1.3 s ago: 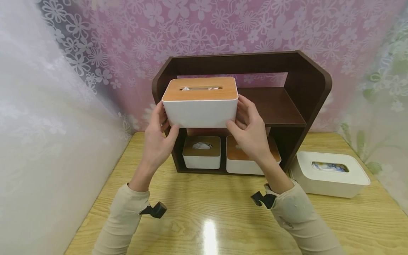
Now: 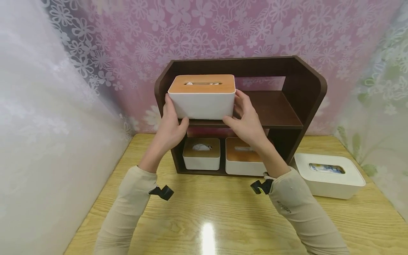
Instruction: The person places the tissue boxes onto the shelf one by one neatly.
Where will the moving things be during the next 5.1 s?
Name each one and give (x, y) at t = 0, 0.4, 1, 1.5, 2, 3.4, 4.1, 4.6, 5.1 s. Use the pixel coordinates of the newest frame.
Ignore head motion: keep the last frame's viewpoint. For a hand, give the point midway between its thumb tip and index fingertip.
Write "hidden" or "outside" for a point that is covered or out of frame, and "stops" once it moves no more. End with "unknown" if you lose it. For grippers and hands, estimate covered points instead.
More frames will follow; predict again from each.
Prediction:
left hand: (181, 104) (182, 104) (187, 114) (221, 140) (239, 154) (269, 177) (300, 181) (305, 181) (304, 181)
right hand: (233, 103) (234, 102) (240, 112) (256, 129) (261, 143) (337, 157) (374, 167) unknown

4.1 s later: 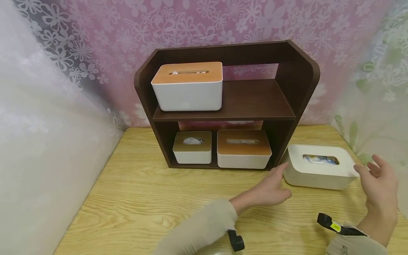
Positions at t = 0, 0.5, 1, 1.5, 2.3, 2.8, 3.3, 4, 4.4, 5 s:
all-white cream tissue box: (320, 166) (320, 166) (321, 166) (328, 167) (343, 164) (333, 162) (319, 153) (298, 140) (277, 131) (269, 124)
left hand: (293, 175) (298, 174) (298, 175) (302, 178) (304, 182) (290, 183) (275, 177) (255, 166) (241, 156) (234, 148)

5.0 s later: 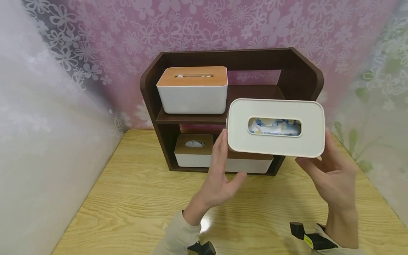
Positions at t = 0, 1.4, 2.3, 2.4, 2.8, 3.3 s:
all-white cream tissue box: (275, 128) (273, 106) (269, 100) (269, 100) (268, 97) (266, 93)
left hand: (239, 151) (241, 127) (239, 121) stops
right hand: (312, 145) (311, 120) (307, 117) (306, 117) (297, 119) (297, 117)

